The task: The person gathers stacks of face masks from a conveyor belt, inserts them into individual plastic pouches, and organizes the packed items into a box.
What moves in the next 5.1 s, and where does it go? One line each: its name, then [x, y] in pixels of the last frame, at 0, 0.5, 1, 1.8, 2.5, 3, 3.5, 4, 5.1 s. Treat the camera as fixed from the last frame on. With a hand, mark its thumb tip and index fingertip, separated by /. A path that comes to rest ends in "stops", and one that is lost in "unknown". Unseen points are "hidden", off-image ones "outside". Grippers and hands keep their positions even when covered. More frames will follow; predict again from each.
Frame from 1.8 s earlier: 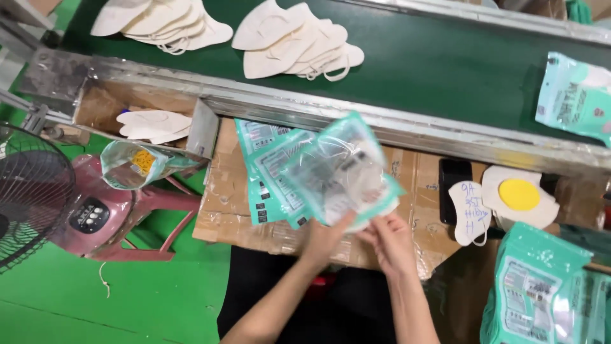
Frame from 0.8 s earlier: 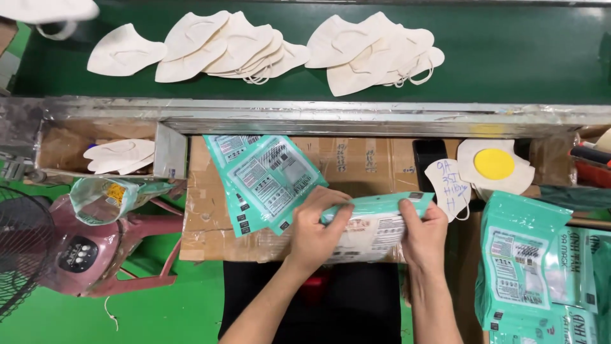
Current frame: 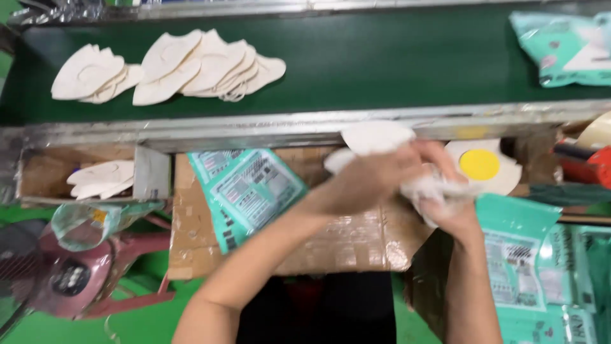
teal plastic mask pouch: [256, 189] [256, 189] [256, 189] [263, 189] [289, 177] [334, 222] [358, 246] [511, 82] [541, 55]
stack of white face masks: [401, 167] [370, 221] [364, 214] [313, 230] [327, 216] hidden hidden hidden hidden
stack of white face masks: [205, 67] [205, 67] [205, 67] [205, 67] [205, 67] [205, 67] [205, 67] [312, 65] [369, 223]
left hand: [392, 170]/[415, 154] [357, 245]/[337, 184] [355, 234]/[336, 186] [279, 217]/[279, 210] [307, 217]/[307, 210] [329, 233]/[326, 217] [327, 226]/[325, 218] [359, 98]/[331, 40] [358, 239]/[349, 188]
right hand: [422, 188]/[441, 148] [363, 236]/[384, 190] [363, 239]/[383, 199] [316, 218]/[316, 211] [339, 221]/[333, 214] [358, 228]/[363, 209] [388, 218]/[391, 217] [491, 112]/[522, 93] [371, 247]/[388, 194]

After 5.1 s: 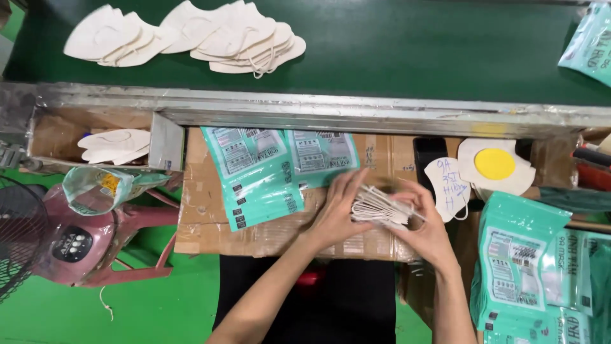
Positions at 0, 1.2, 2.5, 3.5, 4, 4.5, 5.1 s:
teal plastic mask pouch: [323, 156] [319, 152] [361, 176] [368, 233] [535, 74] [588, 54] [588, 54]
stack of white face masks: [384, 206] [365, 194] [371, 185] hidden hidden hidden hidden
stack of white face masks: [234, 36] [234, 36] [234, 36] [234, 36] [325, 34] [446, 184] [364, 213]
left hand: [370, 221]/[366, 169] [331, 182]/[334, 171] [380, 244]/[384, 253] [354, 210]/[352, 202] [361, 77]/[345, 14] [393, 212]/[415, 178] [365, 235]/[348, 183]
right hand: [382, 231]/[403, 179] [389, 182]/[388, 169] [387, 203]/[382, 197] [403, 202]/[402, 199] [496, 123]/[526, 99] [408, 211]/[424, 175] [360, 238]/[381, 183]

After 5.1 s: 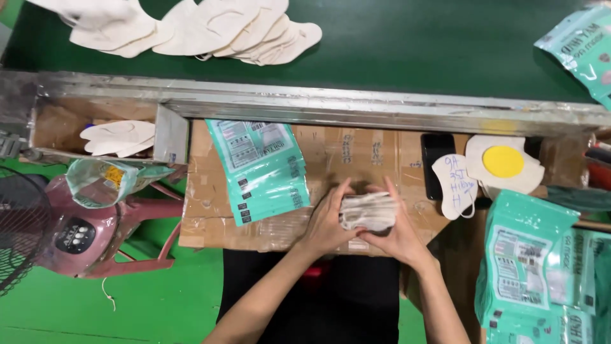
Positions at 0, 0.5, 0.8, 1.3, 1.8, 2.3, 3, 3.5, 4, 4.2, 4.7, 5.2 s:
teal plastic mask pouch: [258, 168] [258, 168] [240, 159] [298, 163] [311, 157] [334, 191] [369, 220] [368, 213] [595, 55] stops
stack of white face masks: [368, 211] [366, 186] [294, 175] [330, 208] [339, 197] hidden hidden hidden hidden hidden hidden hidden
stack of white face masks: [239, 31] [239, 31] [239, 31] [239, 31] [239, 31] [239, 31] [239, 31] [239, 31] [321, 51] [414, 185] [387, 209] [378, 203]
left hand: [366, 231]/[350, 180] [306, 198]/[300, 179] [268, 165]/[269, 159] [309, 201]/[309, 189] [321, 192]/[315, 182] [359, 234]/[358, 217] [333, 205]/[332, 199] [350, 200]/[349, 189] [321, 71]/[334, 46] [401, 200]/[423, 176] [376, 232]/[364, 172] [370, 226]/[355, 173]
right hand: [361, 235]/[384, 180] [380, 191]/[377, 181] [314, 164]/[313, 155] [330, 186]/[337, 174] [353, 186]/[364, 174] [364, 210]/[367, 195] [409, 198]/[410, 188] [386, 198]/[390, 191] [432, 146]/[453, 118] [410, 193]/[420, 163] [372, 230]/[414, 175] [366, 236]/[420, 182]

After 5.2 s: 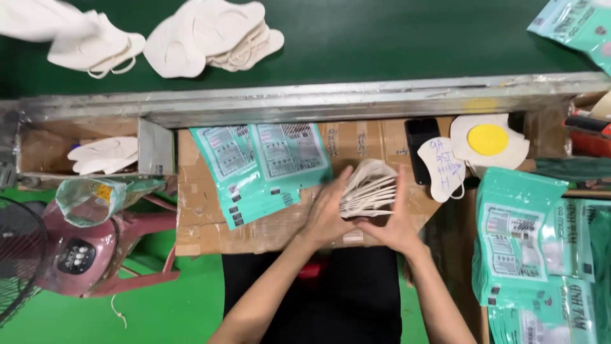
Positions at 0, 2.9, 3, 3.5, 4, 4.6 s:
teal plastic mask pouch: [291, 156] [373, 216] [338, 207] [360, 214] [559, 28] [559, 28]
stack of white face masks: [212, 38] [212, 38] [212, 38] [212, 38] [287, 25] [391, 195]
right hand: [361, 224]/[408, 165] [394, 189]/[398, 182] [386, 182]/[388, 181] [378, 194]/[381, 188] [389, 101]/[400, 74] [396, 202]/[403, 172]

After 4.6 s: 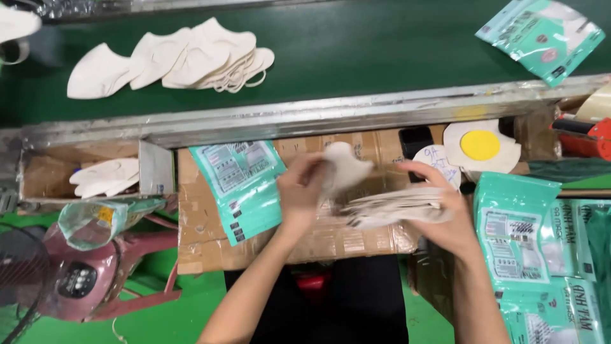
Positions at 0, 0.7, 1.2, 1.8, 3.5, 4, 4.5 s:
teal plastic mask pouch: [241, 186] [241, 186] [241, 186] [267, 176] [337, 295] [303, 250] [424, 24]
stack of white face masks: [391, 204] [369, 214] [362, 187] [306, 219] hidden hidden hidden
stack of white face masks: [202, 57] [202, 57] [202, 57] [202, 57] [202, 57] [202, 57] [230, 47]
left hand: [332, 171]/[334, 162] [361, 232]/[333, 177] [301, 209]/[299, 190] [275, 197]/[276, 187] unknown
right hand: [397, 212]/[401, 182] [361, 224]/[392, 173] [374, 190]/[373, 177] [308, 202]/[312, 194] [361, 239]/[364, 228] [345, 214]/[344, 211] [384, 84]/[393, 55]

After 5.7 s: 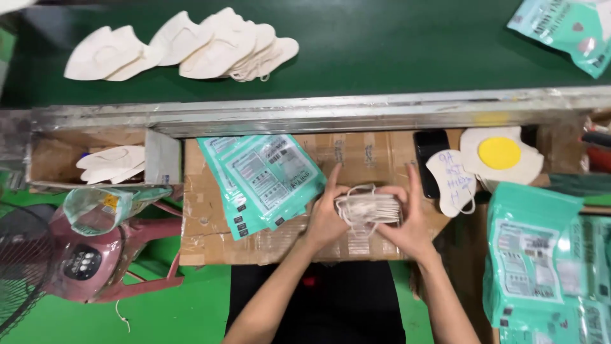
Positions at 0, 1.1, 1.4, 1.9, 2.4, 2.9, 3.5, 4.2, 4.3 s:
teal plastic mask pouch: [275, 177] [313, 166] [316, 152] [349, 166] [351, 191] [362, 218] [501, 31] [578, 33] [578, 33]
stack of white face masks: [368, 207] [337, 207] [340, 217] [366, 179] hidden hidden hidden hidden hidden
stack of white face masks: [224, 46] [224, 46] [224, 46] [224, 46] [224, 46] [224, 46] [213, 37] [381, 204] [382, 206]
left hand: [371, 220]/[343, 164] [314, 205]/[315, 197] [312, 196]/[305, 178] [357, 221]/[359, 207] [333, 199]/[332, 190] [332, 199]/[331, 198] [258, 54]/[236, 10] [372, 238]/[357, 172] [372, 231]/[361, 176]
right hand: [370, 226]/[405, 167] [340, 199]/[349, 189] [352, 192]/[366, 175] [370, 202]/[362, 197] [391, 194]/[398, 175] [388, 194]/[388, 187] [456, 106]/[471, 87] [374, 232]/[409, 171] [377, 232]/[409, 172]

